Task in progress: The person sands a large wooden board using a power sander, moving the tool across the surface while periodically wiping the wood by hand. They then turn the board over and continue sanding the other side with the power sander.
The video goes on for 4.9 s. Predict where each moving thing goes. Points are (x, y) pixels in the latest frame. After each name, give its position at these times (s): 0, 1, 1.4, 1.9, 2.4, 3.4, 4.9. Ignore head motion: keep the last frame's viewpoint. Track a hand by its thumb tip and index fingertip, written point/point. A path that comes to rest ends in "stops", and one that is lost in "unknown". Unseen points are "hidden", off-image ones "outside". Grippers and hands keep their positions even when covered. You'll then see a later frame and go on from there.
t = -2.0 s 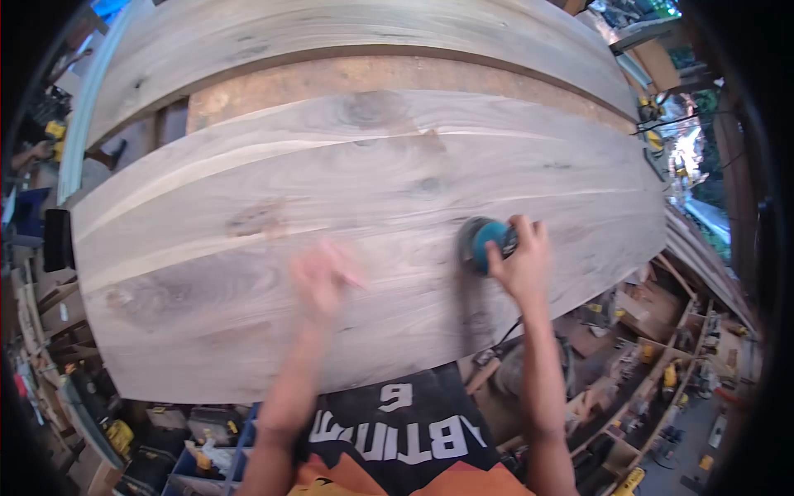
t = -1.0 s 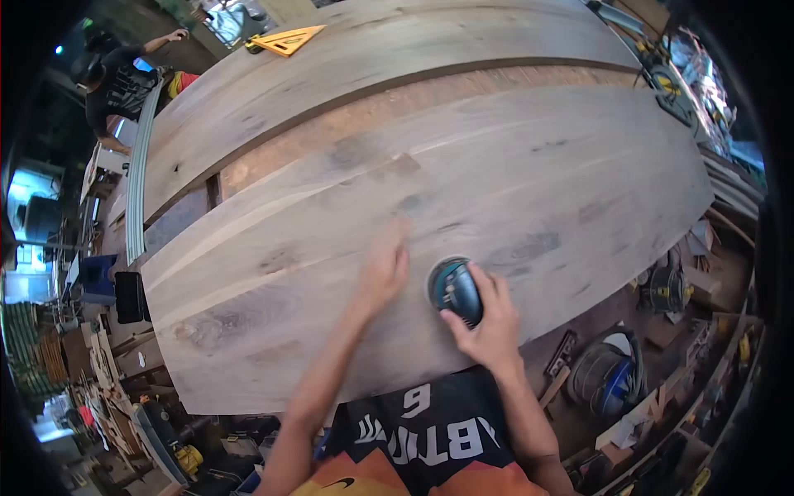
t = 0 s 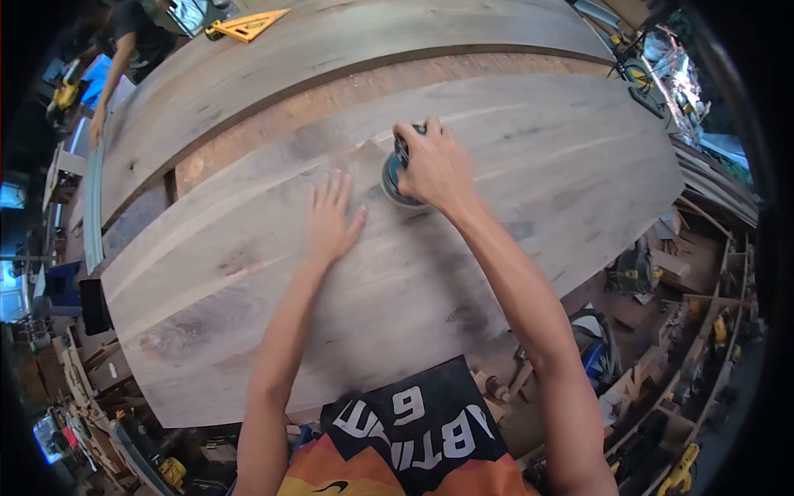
teal corded orbital sander: (403, 171) (363, 196) (381, 134) (345, 109) (342, 113) (328, 110) (284, 116)
left hand: (362, 211)/(350, 178) (294, 153)/(296, 151) (285, 143)/(285, 140) (284, 140)/(285, 137) (250, 142)/(249, 134) (257, 153)/(255, 142) (259, 149)/(257, 141)
right hand: (408, 165)/(403, 137) (368, 196)/(367, 162) (387, 132)/(389, 101) (352, 101)/(350, 73) (347, 110)/(346, 84) (330, 103)/(329, 75) (280, 103)/(280, 75)

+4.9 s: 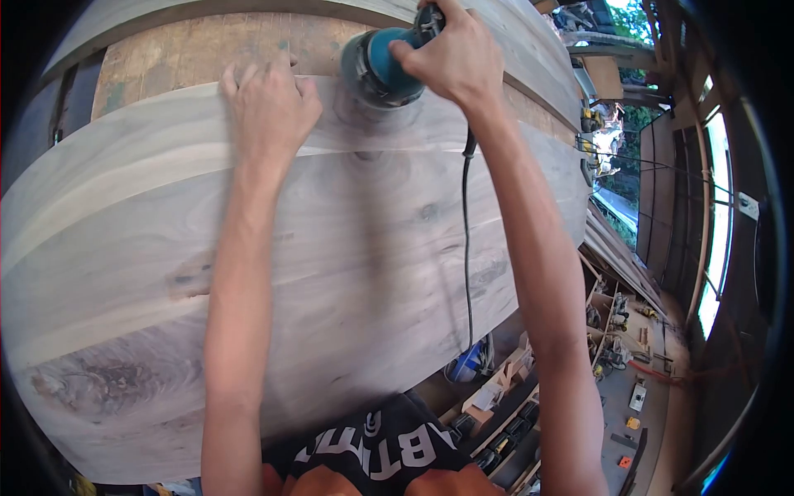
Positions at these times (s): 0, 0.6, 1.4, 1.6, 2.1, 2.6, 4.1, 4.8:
teal corded orbital sander: (388, 62) (387, 70) (395, 86) (388, 78) (337, 144) (351, 137) (468, 156) (436, 147)
left hand: (298, 78)/(293, 61) (318, 64)/(313, 40) (304, 75)/(301, 36) (305, 72)/(299, 35) (353, 157)/(331, 121) (367, 150)/(352, 103) (453, 179)/(445, 135) (248, 100)/(236, 79)
right hand: (407, 44)/(432, 9) (396, 50)/(426, 18) (408, 67)/(430, 32) (399, 58)/(423, 21) (388, 186)/(411, 108) (525, 241)/(534, 237) (476, 198)/(510, 147) (403, 151)/(421, 109)

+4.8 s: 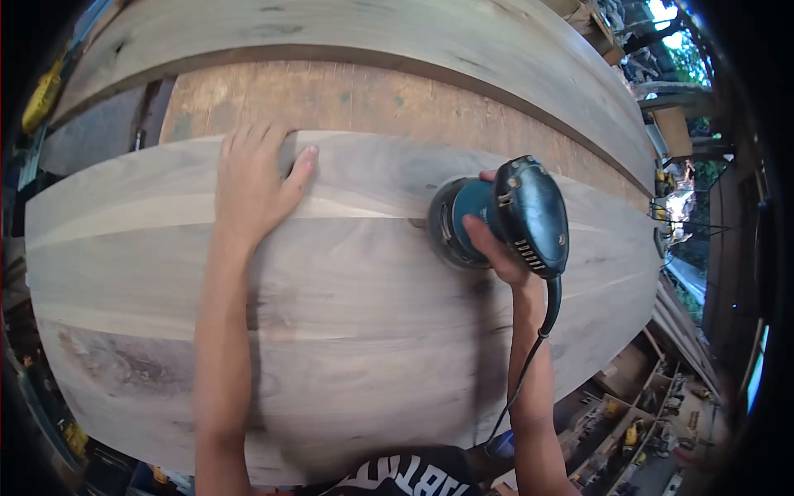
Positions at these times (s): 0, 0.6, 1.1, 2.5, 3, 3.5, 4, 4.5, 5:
teal corded orbital sander: (493, 219) (485, 161) (491, 154) (507, 133) (482, 119) (514, 137) (519, 205) (510, 176) (521, 192)
right hand: (457, 222)/(480, 176) (452, 159)/(472, 123) (453, 151)/(471, 123) (496, 109)/(518, 103) (473, 96)/(486, 97) (506, 113)/(522, 110) (502, 191)/(521, 165) (486, 166)/(506, 140) (494, 180)/(512, 150)

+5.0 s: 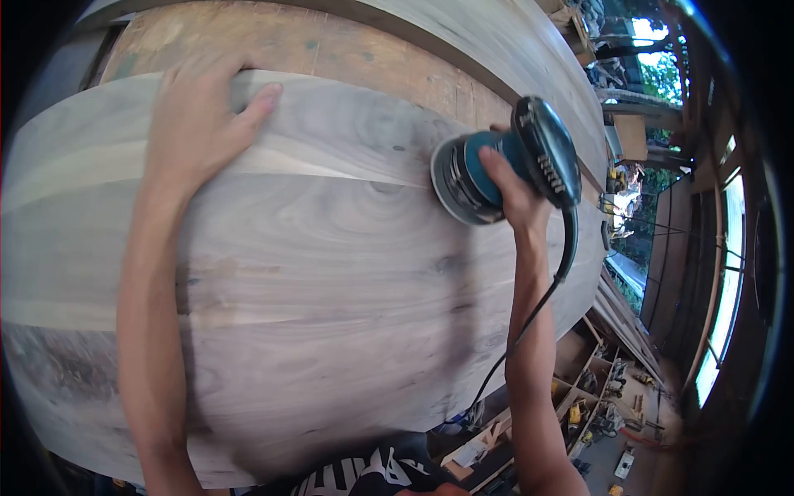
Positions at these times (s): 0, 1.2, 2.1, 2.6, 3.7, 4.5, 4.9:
teal corded orbital sander: (500, 166) (461, 161) (498, 260) (518, 303) (409, 143) (431, 188) (492, 369)
left hand: (266, 89)/(248, 65) (267, 89)/(249, 67) (327, 150)/(320, 83) (466, 348)/(462, 282) (494, 94)/(474, 74) (501, 141)/(485, 102) (477, 275)/(477, 238)
right hand: (474, 149)/(494, 122) (419, 146)/(442, 110) (474, 253)/(498, 221) (498, 306)/(535, 292) (367, 450)/(366, 449) outside/(376, 491) (491, 366)/(536, 330)

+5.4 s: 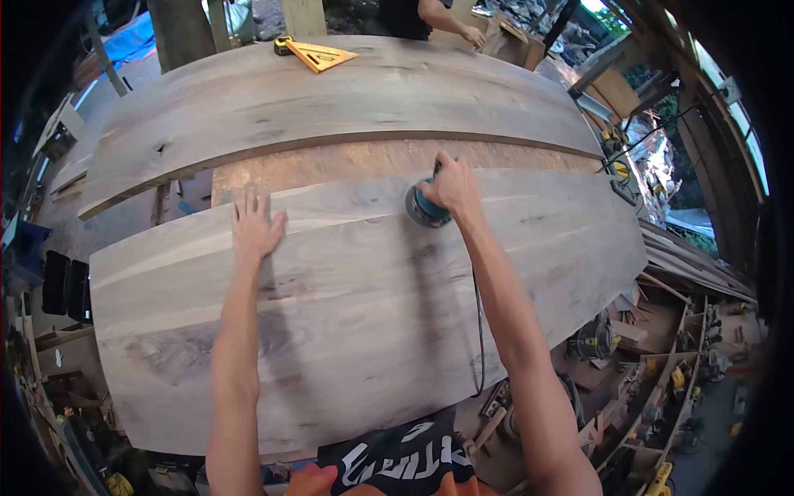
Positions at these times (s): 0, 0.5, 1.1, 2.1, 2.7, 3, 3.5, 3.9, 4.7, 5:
teal corded orbital sander: (429, 200) (390, 165) (391, 163) (384, 163) (389, 159) (424, 173) (377, 166) (393, 164) (375, 163) (366, 162)
left hand: (281, 213)/(263, 191) (276, 195)/(266, 195) (276, 189)/(272, 190) (277, 190)/(273, 190) stops
right hand: (431, 186)/(437, 168) (391, 154)/(399, 133) (391, 149)/(402, 130) (384, 146)/(392, 127) (389, 146)/(397, 125) (423, 160)/(435, 140) (379, 151)/(387, 132) (393, 151)/(404, 132) (374, 149)/(383, 129) (364, 147)/(373, 126)

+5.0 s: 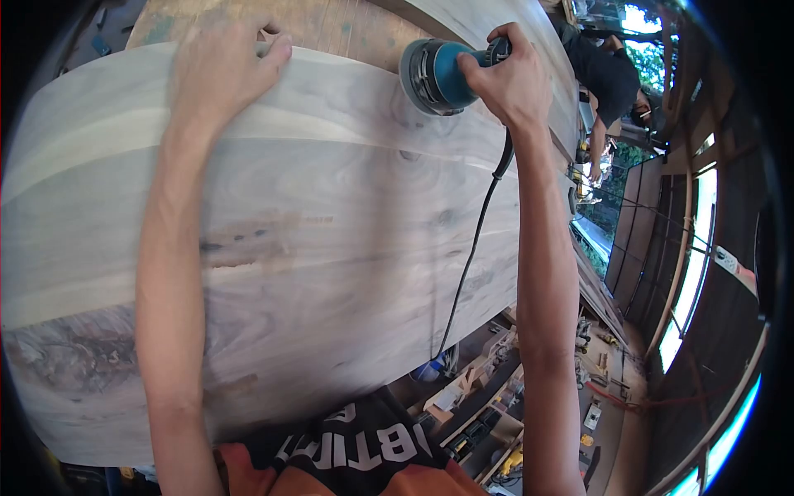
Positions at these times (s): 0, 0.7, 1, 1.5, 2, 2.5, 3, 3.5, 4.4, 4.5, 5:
teal corded orbital sander: (448, 74) (479, 102) (456, 77) (437, 61) (471, 82) (461, 79) (474, 89) (474, 89) (456, 152) (451, 161) (440, 133)
right hand: (466, 57)/(492, 40) (493, 87)/(518, 78) (474, 60)/(499, 45) (453, 40)/(486, 25) (487, 66)/(509, 54) (477, 59)/(502, 47) (488, 72)/(511, 61) (489, 72)/(512, 60) (472, 141)/(492, 119) (468, 150)/(488, 126) (463, 125)/(482, 101)

